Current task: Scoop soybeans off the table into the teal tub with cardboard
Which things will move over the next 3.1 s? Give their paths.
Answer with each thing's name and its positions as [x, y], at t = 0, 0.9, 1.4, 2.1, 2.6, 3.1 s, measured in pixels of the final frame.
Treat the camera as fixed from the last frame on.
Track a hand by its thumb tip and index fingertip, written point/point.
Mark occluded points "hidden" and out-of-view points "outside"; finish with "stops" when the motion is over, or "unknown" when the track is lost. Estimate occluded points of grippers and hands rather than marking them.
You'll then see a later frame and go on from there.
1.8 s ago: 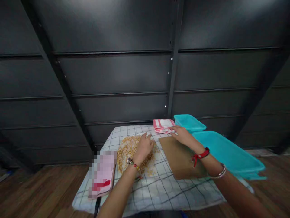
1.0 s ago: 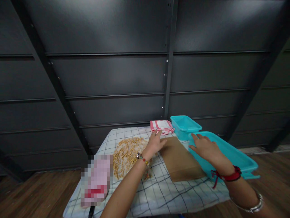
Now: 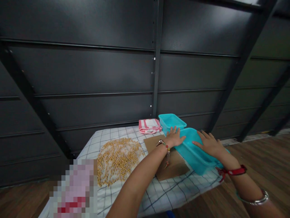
teal plastic tub: [196, 150] [195, 148] [196, 149] [192, 132] [133, 140] [113, 160]
right hand: [194, 141]/[197, 132] [198, 147]/[204, 139] [202, 145]/[204, 139] [217, 136]/[200, 122] [159, 126]/[141, 121] [140, 136]/[129, 126]

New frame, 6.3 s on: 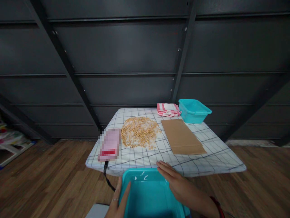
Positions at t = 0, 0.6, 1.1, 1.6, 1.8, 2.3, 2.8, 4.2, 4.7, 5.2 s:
teal plastic tub: [150, 196] [151, 197] [152, 196] [154, 196] [154, 196] [155, 196] [156, 199] [153, 201] stops
right hand: [175, 183]/[155, 169] [172, 179]/[156, 171] [171, 179]/[154, 171] [172, 177]/[155, 170] [171, 177]/[155, 171] [171, 177]/[156, 170] [169, 178]/[156, 171] [164, 176]/[156, 173] [170, 173]/[165, 174] [170, 173]/[165, 174]

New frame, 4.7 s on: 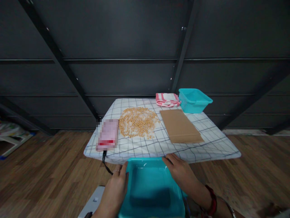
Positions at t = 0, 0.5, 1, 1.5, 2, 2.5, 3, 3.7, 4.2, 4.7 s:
teal plastic tub: [150, 188] [151, 188] [151, 188] [153, 188] [153, 188] [153, 187] [152, 185] [151, 181] [148, 183] [130, 192]
left hand: [123, 172]/[127, 162] [123, 173]/[127, 163] [127, 170]/[128, 160] [123, 172]/[133, 162] [123, 171]/[135, 161] [125, 171]/[135, 161] [124, 168]/[131, 165] [130, 167]/[133, 165] [125, 171]/[128, 162] [102, 188]/[105, 180]
right hand: [168, 162]/[163, 163] [168, 161]/[164, 162] [170, 160]/[166, 164] [170, 161]/[166, 166] [171, 161]/[166, 167] [171, 161]/[167, 166] [174, 164]/[170, 167] [171, 167]/[169, 172] [173, 180]/[167, 177] [159, 180]/[150, 174]

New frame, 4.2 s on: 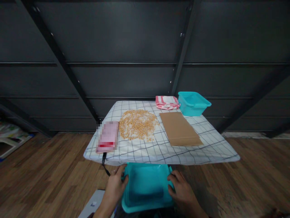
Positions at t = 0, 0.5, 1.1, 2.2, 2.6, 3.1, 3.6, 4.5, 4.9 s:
teal plastic tub: [148, 187] [130, 195] [148, 190] stops
left hand: [125, 173]/[128, 165] [102, 191]/[105, 182] [123, 178]/[123, 166] [127, 165]/[133, 156] [131, 151]/[134, 150] [132, 163]/[135, 162] [130, 164]/[134, 159] [124, 168]/[128, 161] [124, 169]/[127, 164]
right hand: [172, 183]/[166, 180] [158, 183]/[149, 177] [173, 171]/[163, 164] [157, 154]/[153, 158] [141, 157]/[140, 160] [141, 161]/[141, 162] [155, 158]/[153, 156] [162, 162]/[162, 167] [150, 188]/[153, 190]

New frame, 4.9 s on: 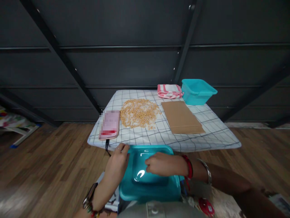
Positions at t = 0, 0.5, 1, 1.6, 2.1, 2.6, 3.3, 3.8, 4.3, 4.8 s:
left hand: [126, 153]/[129, 149] [128, 156]/[131, 153] [126, 156]/[130, 155] [127, 155]/[130, 154] [127, 155]/[129, 154] [127, 153]/[128, 151] [124, 157]/[134, 147] [127, 154]/[137, 144] [131, 155]/[144, 142] [130, 155]/[138, 140]
right hand: [152, 170]/[155, 172] [151, 179]/[146, 174] [149, 183]/[145, 178] unknown

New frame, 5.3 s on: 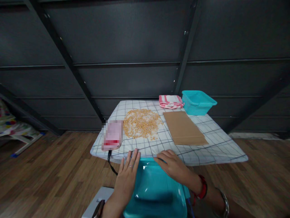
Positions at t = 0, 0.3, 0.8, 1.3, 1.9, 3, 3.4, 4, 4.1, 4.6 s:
teal plastic tub: [155, 188] [156, 189] [155, 188] [156, 185] [157, 182] [156, 185] [157, 186] [157, 186] [157, 187] [157, 189]
brown cardboard sheet: [184, 128] [184, 128] [184, 128] [184, 128] hidden [176, 129] [177, 133] stops
left hand: [131, 167]/[141, 153] [128, 168]/[141, 153] [129, 168]/[139, 153] [128, 168]/[139, 154] [129, 167]/[139, 153] [128, 169]/[140, 153] [128, 168]/[141, 153] [122, 176]/[142, 155] stops
right hand: [157, 161]/[154, 160] [160, 163]/[155, 161] [155, 159]/[152, 157] [165, 129]/[162, 121] unknown

